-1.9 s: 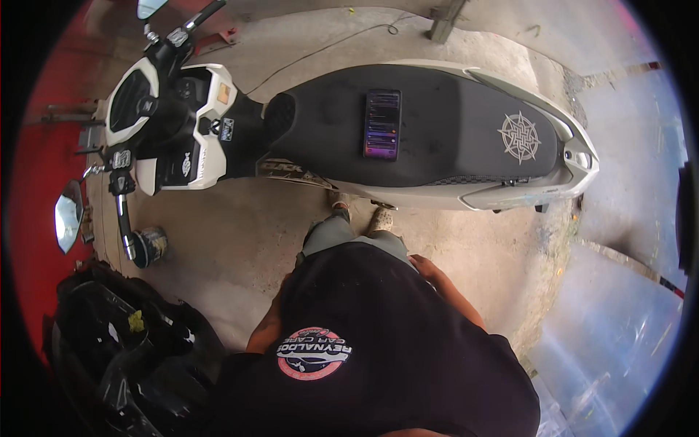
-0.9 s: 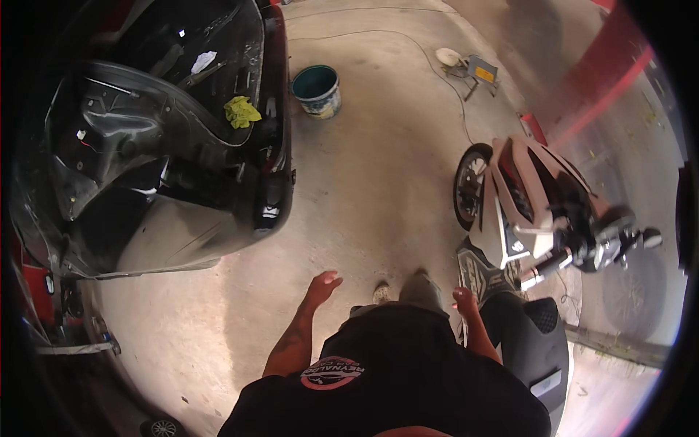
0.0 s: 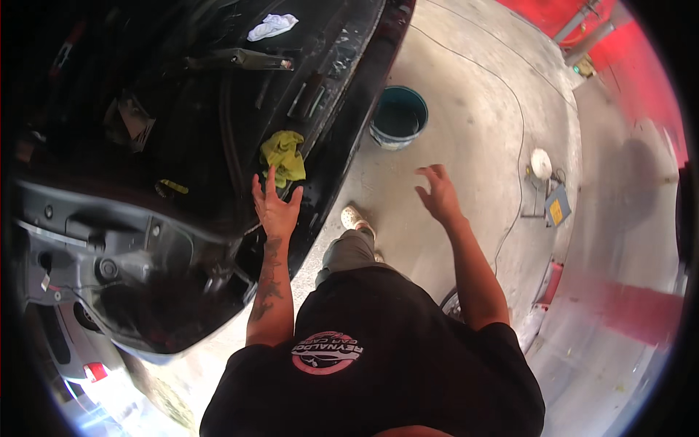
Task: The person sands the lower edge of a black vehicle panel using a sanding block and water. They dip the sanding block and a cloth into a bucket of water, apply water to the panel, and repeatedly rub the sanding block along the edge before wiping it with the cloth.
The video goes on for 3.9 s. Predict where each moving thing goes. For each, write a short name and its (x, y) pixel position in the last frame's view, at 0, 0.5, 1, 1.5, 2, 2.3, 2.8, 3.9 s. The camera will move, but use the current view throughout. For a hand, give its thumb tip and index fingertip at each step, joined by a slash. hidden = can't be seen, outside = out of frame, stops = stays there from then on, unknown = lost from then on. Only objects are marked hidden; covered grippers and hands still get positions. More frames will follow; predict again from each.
yellow-green cloth: (283, 156) (284, 154) (311, 243) (442, 297) (447, 300) (394, 300) (361, 249) (361, 243)
black sanding block: (308, 96) (308, 96) (305, 113) (303, 115) (305, 102) (325, 89) (342, 231) (362, 217)
left hand: (297, 185)/(270, 163) (296, 168)/(273, 149) (324, 250)/(303, 255) (442, 306)/(433, 316) (448, 312)/(445, 316) (400, 319)/(391, 318) (348, 265)/(329, 251) (347, 229)/(324, 230)
right hand: (418, 188)/(419, 172) (332, 118)/(312, 112) (315, 119)/(292, 117) (312, 117)/(295, 116) (315, 102)/(296, 96) (332, 100)/(317, 84) (344, 225)/(336, 226) (352, 220)/(339, 214)

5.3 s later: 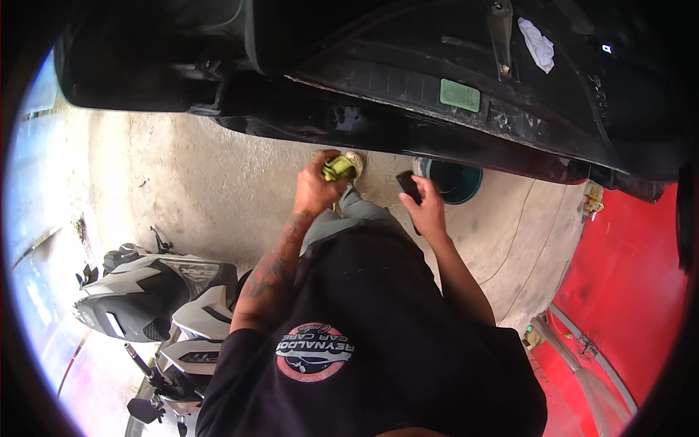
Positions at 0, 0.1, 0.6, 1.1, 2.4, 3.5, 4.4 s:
yellow-green cloth: (339, 168) (328, 151) (347, 137) (343, 154) (260, 264) (242, 258) (226, 255)
black sanding block: (411, 192) (427, 200) (436, 202) (440, 194) (352, 124) (344, 135) (338, 128)
left hand: (345, 173)/(337, 151) (336, 154)/(326, 135) (356, 149)/(362, 134) (350, 154)/(316, 118) (263, 259)/(238, 248) (243, 256)/(227, 246) (228, 252)/(216, 241)
right hand: (402, 192)/(414, 174) (419, 197)/(431, 181) (429, 199)/(438, 184) (433, 192)/(441, 176) (353, 133)/(349, 113) (343, 141)/(344, 122) (328, 123)/(350, 115)

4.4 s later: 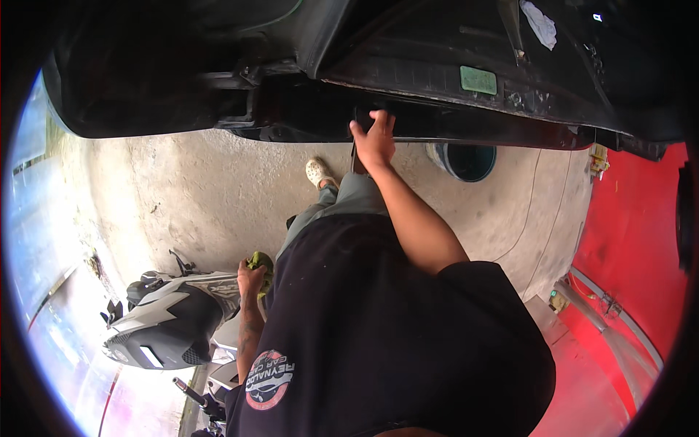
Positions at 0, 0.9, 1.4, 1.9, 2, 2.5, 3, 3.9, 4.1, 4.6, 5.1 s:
yellow-green cloth: (261, 267) (259, 263) (258, 262) (257, 260) (260, 257) (260, 258) (259, 257) (259, 251) (261, 251) (263, 256) (265, 257)
black sanding block: (364, 125) (377, 123) (388, 133) (384, 123) (378, 116) (372, 112) (369, 111) (368, 123) (368, 130) (363, 114) (368, 112)
left hand: (263, 264)/(247, 255) (262, 260)/(247, 250) (260, 259)/(244, 248) (260, 257)/(243, 246) (261, 256)/(244, 244) (261, 256)/(245, 244) (260, 256)/(243, 243) (261, 251)/(244, 237) (262, 252)/(245, 238) (264, 255)/(248, 241) (266, 255)/(250, 241)
right hand: (352, 121)/(373, 110) (369, 124)/(383, 111) (385, 136)/(390, 118) (384, 130)/(385, 111) (379, 123)/(380, 105) (376, 121)/(373, 103) (376, 120)/(368, 103) (368, 128)/(366, 111) (363, 132)/(368, 116) (353, 116)/(368, 103) (359, 113)/(375, 101)

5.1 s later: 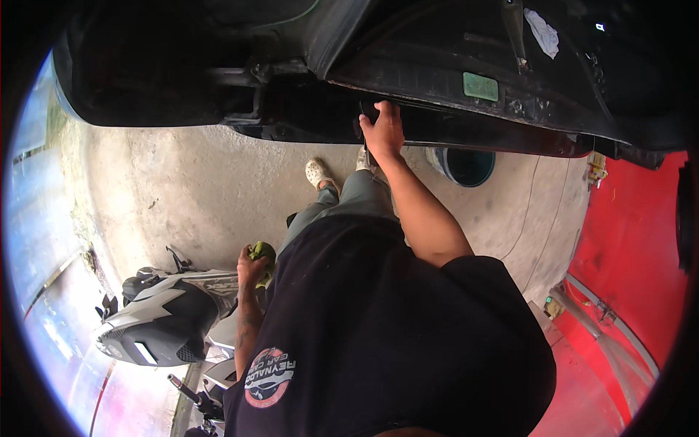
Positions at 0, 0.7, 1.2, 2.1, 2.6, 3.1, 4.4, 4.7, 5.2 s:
yellow-green cloth: (262, 257) (257, 251) (258, 252) (261, 254) (262, 253) (263, 257) (264, 256) (262, 255) (251, 245)
black sanding block: (369, 115) (379, 132) (384, 123) (370, 118) (360, 116) (370, 119) (377, 118) (385, 128) (381, 116)
left hand: (264, 256)/(248, 241) (259, 251)/(243, 236) (260, 251)/(244, 237) (262, 253)/(246, 239) (264, 253)/(246, 239) (266, 257)/(249, 243) (265, 255)/(250, 241) (264, 254)/(248, 241) (256, 245)/(240, 227)
right hand: (360, 116)/(376, 105) (372, 131)/(384, 119) (380, 125)/(390, 112) (374, 124)/(373, 106) (367, 122)/(363, 106) (372, 127)/(369, 110) (375, 123)/(381, 107) (381, 131)/(389, 116) (376, 120)/(387, 108)

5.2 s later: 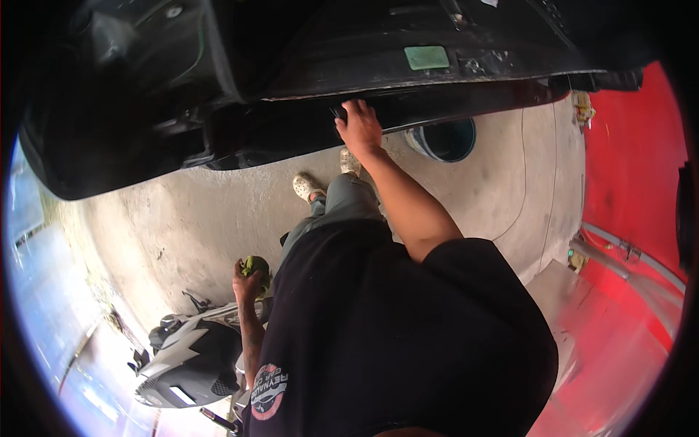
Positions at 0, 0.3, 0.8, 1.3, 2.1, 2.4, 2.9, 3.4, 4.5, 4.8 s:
yellow-green cloth: (255, 270) (254, 242) (267, 226) (248, 286) (249, 303) (286, 316) (348, 332) (392, 355) (404, 245) (445, 200)
black sanding block: (342, 115) (310, 152) (279, 202) (253, 270) (250, 283) (284, 295) (340, 312) (386, 337) (401, 219) (446, 185)
green rectangular sanding pad: (427, 57) (427, 57) (427, 57) (423, 58) (256, 151) (382, 159) (467, 185) (463, 199) (479, 170) hidden
left hand: (258, 268)/(240, 255) (260, 236)/(248, 219) (265, 203)/(260, 195) (251, 264)/(242, 263) (248, 284)/(237, 284) unknown
right hand: (338, 120)/(345, 106) (310, 154)/(312, 139) (318, 128)/(312, 122) (430, 67)/(425, 48) (259, 162)/(255, 147) (389, 167)/(383, 155) (465, 187)/(461, 182) (463, 208)/(460, 201) (475, 175)/(474, 170) (469, 175)/(463, 162)

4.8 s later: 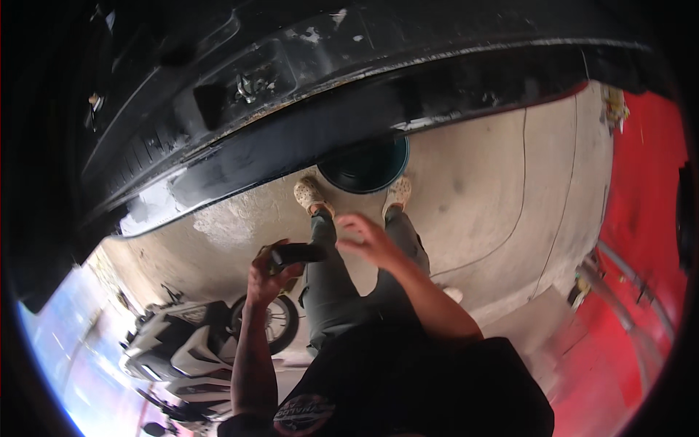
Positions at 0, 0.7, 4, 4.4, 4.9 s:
yellow-green cloth: (286, 277) (343, 157) (351, 175) (348, 167) (346, 166)
black sanding block: (297, 255) (382, 137) (395, 153) (396, 144) (394, 142)
left hand: (296, 262)/(283, 238) (356, 163)/(347, 142) (351, 170)/(345, 156) (352, 163)/(345, 152) (352, 163)/(346, 151)
right hand: (340, 240)/(342, 215) (381, 146)/(384, 134) (390, 149)/(394, 133) (387, 145)/(394, 136) (388, 142)/(394, 134)

